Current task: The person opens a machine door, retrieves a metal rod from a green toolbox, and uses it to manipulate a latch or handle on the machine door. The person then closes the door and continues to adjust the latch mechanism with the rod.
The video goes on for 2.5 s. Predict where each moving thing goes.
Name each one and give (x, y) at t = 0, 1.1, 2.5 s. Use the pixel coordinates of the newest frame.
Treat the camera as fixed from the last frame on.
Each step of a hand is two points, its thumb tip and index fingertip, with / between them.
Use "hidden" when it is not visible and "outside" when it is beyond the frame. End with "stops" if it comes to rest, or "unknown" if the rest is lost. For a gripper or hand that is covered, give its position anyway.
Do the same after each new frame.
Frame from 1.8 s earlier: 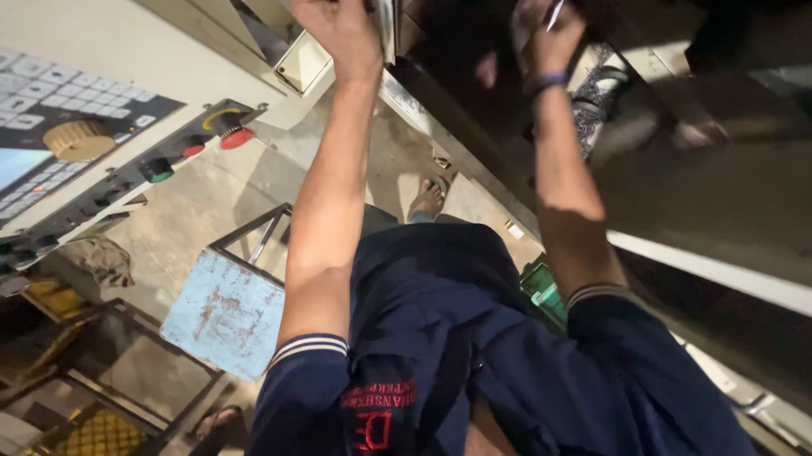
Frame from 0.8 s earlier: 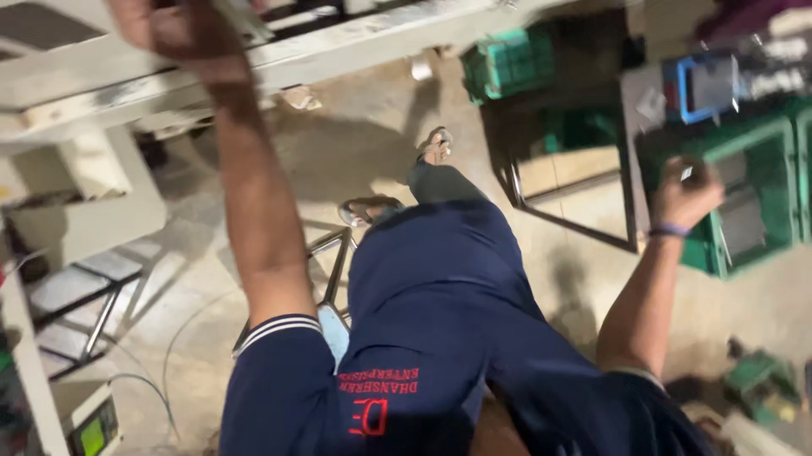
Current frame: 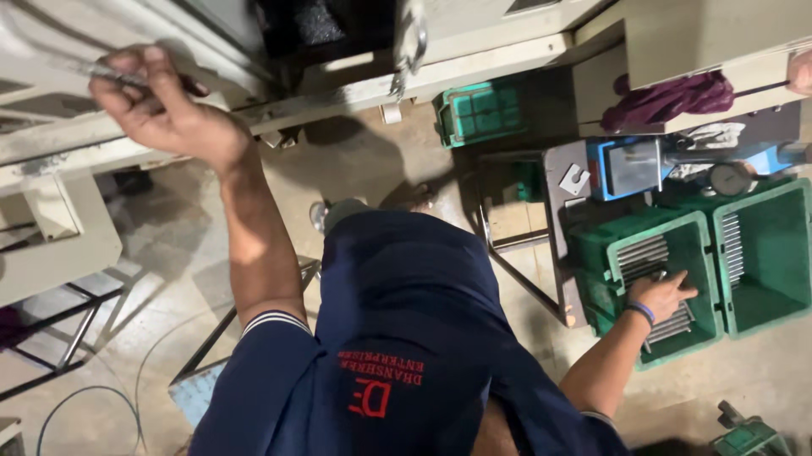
cream sliding machine door with long handle: (70, 70) (15, 55) (15, 55)
cream sliding machine door with vents: (495, 15) outside (667, 20)
shiny metal rod: (660, 275) (665, 283) (533, 106)
left hand: (145, 49)/(123, 52) (524, 81)/(512, 36) unknown
right hand: (656, 273)/(693, 261) (662, 279)/(711, 281) (509, 104)/(535, 99)

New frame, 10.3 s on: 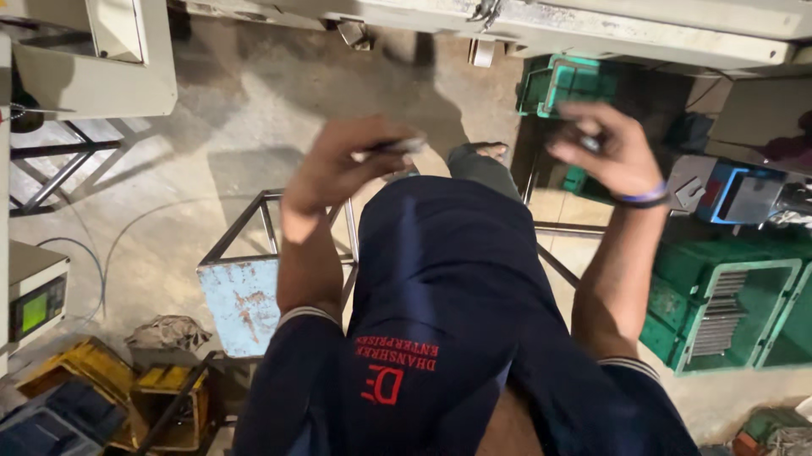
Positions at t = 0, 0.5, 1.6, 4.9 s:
shiny metal rod: (587, 142) (591, 185) (573, 221) hidden
shiny metal rod: (396, 147) (417, 116) (566, 216) hidden
left hand: (393, 169)/(400, 144) (418, 124)/(414, 117) (552, 216)/(563, 201) (489, 171)/(479, 160)
right hand: (568, 137)/(587, 100) (582, 183)/(587, 173) (550, 218)/(568, 202) unknown

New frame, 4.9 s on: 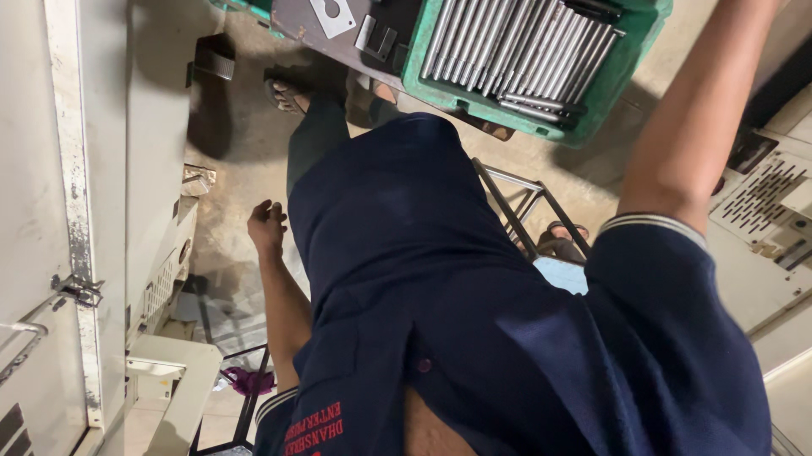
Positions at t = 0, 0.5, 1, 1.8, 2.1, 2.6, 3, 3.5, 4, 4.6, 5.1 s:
cream sliding machine door with long handle: (23, 393) (23, 393) (23, 393) (23, 393) (23, 393) (23, 393) outside outside outside outside outside
dark steel rod: hidden hidden hidden (439, 150) (250, 253) (51, 344) outside (4, 286) outside outside outside
left hand: (279, 196)/(272, 192) (275, 176)/(267, 172) (285, 194)/(280, 189) (292, 254)/(290, 249) (288, 271)/(292, 267) (210, 297)/(200, 297) outside outside outside outside outside

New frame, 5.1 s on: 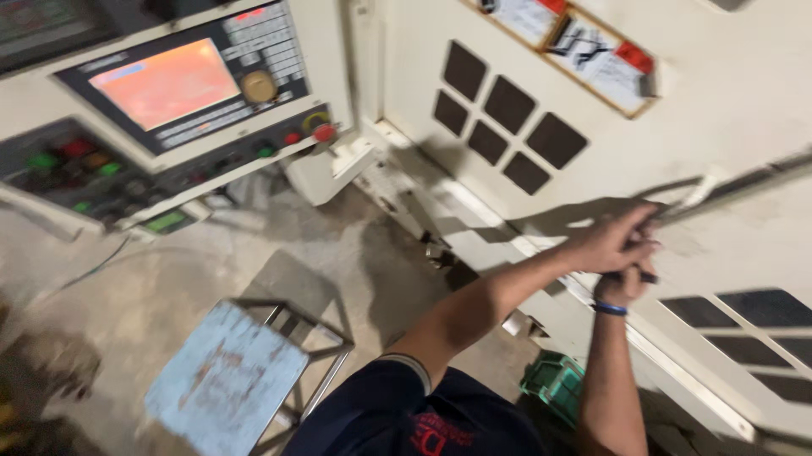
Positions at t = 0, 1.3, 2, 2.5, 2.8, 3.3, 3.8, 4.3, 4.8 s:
dark steel rod: (638, 275) (628, 270) (627, 272) (627, 271) (628, 270) (625, 271) (617, 272) (599, 274) (590, 282)
left hand: (659, 248)/(661, 203) (655, 250)/(658, 210) (652, 249)/(654, 209) (650, 247)/(652, 208) (649, 248)/(651, 208) (645, 247)/(647, 208) (636, 245)/(635, 205) (628, 244)/(626, 221) (615, 245)/(606, 227)
right hand: (631, 258)/(632, 231) (620, 251)/(614, 241) (617, 255)/(612, 246) (627, 252)/(611, 244) (622, 253)/(611, 243) (615, 255)/(608, 243) (607, 253)/(609, 237) (588, 264)/(581, 249) (578, 271)/(570, 255)

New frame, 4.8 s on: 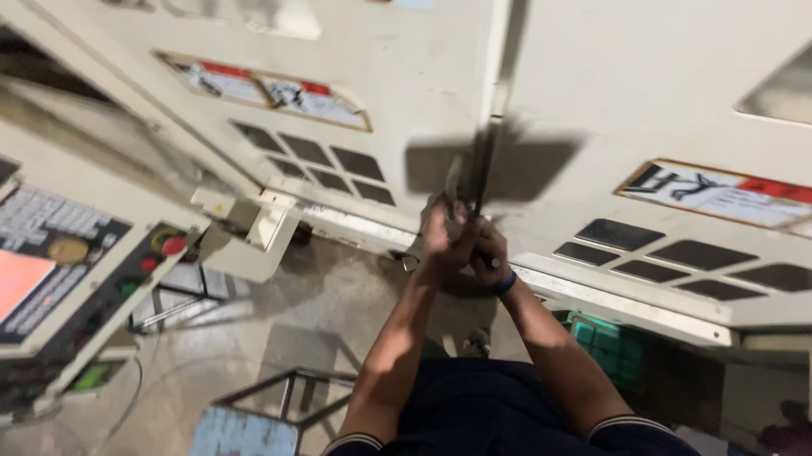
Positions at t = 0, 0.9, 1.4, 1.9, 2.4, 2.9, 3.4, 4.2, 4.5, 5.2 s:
cream sliding machine door with vents: (672, 177) (672, 177) (672, 177) (672, 177) (672, 177) (672, 177) (672, 177) (672, 177) (676, 212) (669, 216)
dark steel rod: (487, 258) (504, 257) (500, 270) (501, 270) (511, 265) (496, 259) (485, 271) (476, 272) (472, 274) (469, 278)
left hand: (475, 220)/(460, 207) (479, 228)/(468, 212) (482, 240)/(477, 204) (487, 241)/(480, 201) (490, 221)/(475, 202) (483, 223)/(465, 199) (482, 227)/(464, 198) (481, 226)/(463, 194) (501, 232)/(464, 193) (489, 234)/(496, 213)
right hand: (472, 253)/(459, 240) (491, 249)/(481, 243) (504, 253)/(484, 246) (509, 250)/(493, 238) (506, 250)/(490, 241) (478, 258)/(468, 243) (466, 265)/(464, 254) (462, 258)/(472, 232) (455, 265)/(460, 237) (451, 271)/(455, 238)

